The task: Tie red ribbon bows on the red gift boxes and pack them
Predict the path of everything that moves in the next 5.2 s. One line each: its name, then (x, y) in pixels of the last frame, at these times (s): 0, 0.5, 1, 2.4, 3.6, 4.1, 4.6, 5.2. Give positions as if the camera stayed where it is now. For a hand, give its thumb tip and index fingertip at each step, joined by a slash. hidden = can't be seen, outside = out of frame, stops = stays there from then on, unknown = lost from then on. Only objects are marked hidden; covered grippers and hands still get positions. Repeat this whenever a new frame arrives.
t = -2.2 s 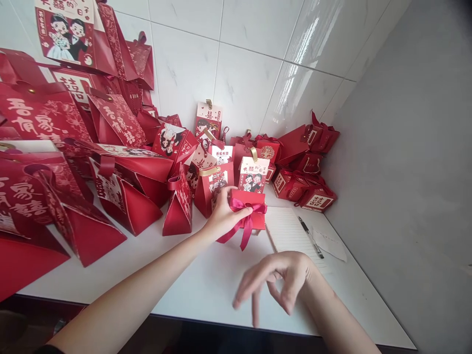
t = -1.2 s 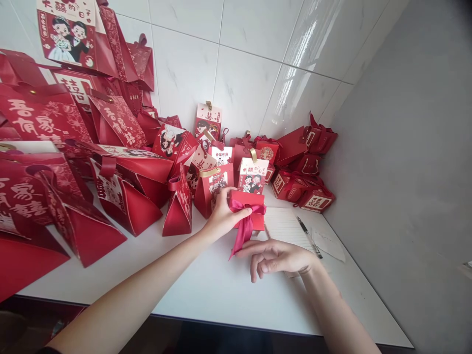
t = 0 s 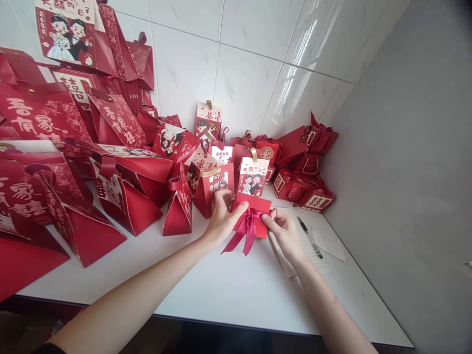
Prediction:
red gift box with bow and gold rope handle: (252, 216) (254, 216) (253, 215) (253, 214) (269, 207) (271, 207) (267, 208) (255, 215)
left hand: (245, 202)/(232, 195) (236, 198)/(233, 209) (239, 198)/(234, 209) (242, 202)/(235, 211) (250, 206)/(249, 187) (252, 209)/(248, 187) (232, 194)/(242, 191) (230, 192)/(241, 193)
right hand: (263, 214)/(273, 225) (265, 213)/(273, 224) (268, 212)/(276, 225) (250, 230)/(270, 194) (290, 202)/(265, 200) (282, 204)/(258, 204) (296, 207)/(269, 196) (253, 246)/(281, 203)

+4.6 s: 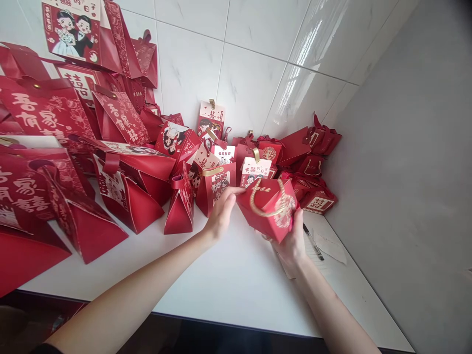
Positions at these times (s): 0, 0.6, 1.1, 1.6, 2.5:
red gift box with bow and gold rope handle: (268, 208) (256, 216) (288, 198) (279, 203) (263, 210)
left hand: (234, 194)/(244, 191) (232, 192)/(243, 192) (231, 192)/(241, 189) (234, 191)/(241, 186) (241, 201)/(237, 193)
right hand: (298, 208)/(270, 197) (254, 246)/(283, 203) (287, 217)/(312, 198) unknown

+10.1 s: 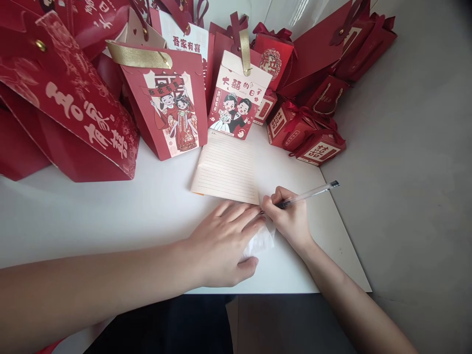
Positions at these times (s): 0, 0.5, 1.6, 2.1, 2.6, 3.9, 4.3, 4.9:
red gift box with bow and red cord handle: (289, 127) (289, 127) (289, 127) (289, 127) (289, 127) (283, 128) (281, 115) (224, 150)
black and clear pen: (301, 198) (301, 196) (265, 199) stops
small white paper slip: (262, 236) (262, 236) (264, 240) (294, 226) (321, 213) (313, 201) stops
left hand: (257, 257)/(268, 223) (257, 257)/(268, 223) (257, 243)/(250, 241) (251, 224)/(244, 224) (251, 225)/(243, 226) (245, 221)/(240, 221) (245, 197)/(255, 181) (223, 150)/(215, 119)
right hand: (266, 198)/(280, 211) (269, 200)/(282, 210) (274, 201)/(265, 204) unknown

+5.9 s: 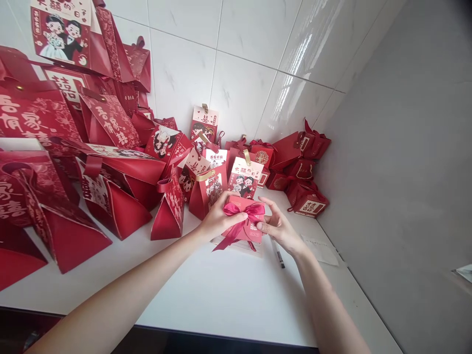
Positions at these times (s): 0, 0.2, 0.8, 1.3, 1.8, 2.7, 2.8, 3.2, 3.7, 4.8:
red gift box with bow and red cord handle: (243, 219) (245, 222) (246, 221) (246, 222) (247, 222) (276, 197) (281, 198) (267, 201) (257, 207) (245, 217)
left hand: (247, 214)/(239, 198) (250, 216)/(242, 199) (251, 215)/(243, 200) (251, 219)/(244, 200) (250, 217)/(243, 200) (231, 200)/(229, 182) (231, 200)/(229, 182) (234, 199)/(231, 183) (231, 199)/(242, 188) (229, 199)/(236, 186)
right hand: (257, 224)/(258, 200) (264, 222)/(267, 209) (265, 245)/(274, 239) (272, 208)/(274, 224) (261, 215)/(271, 227) (291, 202)/(295, 192) (293, 202)/(293, 192) (272, 209)/(288, 193) (282, 200)/(253, 199) (254, 233)/(263, 197)

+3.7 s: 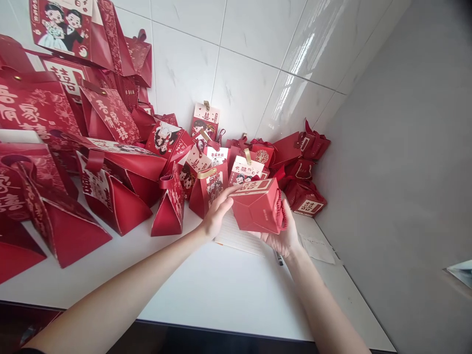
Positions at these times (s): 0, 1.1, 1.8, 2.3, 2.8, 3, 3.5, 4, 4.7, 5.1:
red gift box with bow and red cord handle: (258, 206) (246, 215) stops
left hand: (233, 197)/(243, 186) (231, 197)/(237, 184) (246, 214)/(242, 195) (245, 213)/(242, 196) (247, 212)/(243, 195) stops
right hand: (282, 199)/(254, 197) (254, 231)/(263, 196) (275, 208)/(271, 207) (263, 211)/(268, 222) unknown

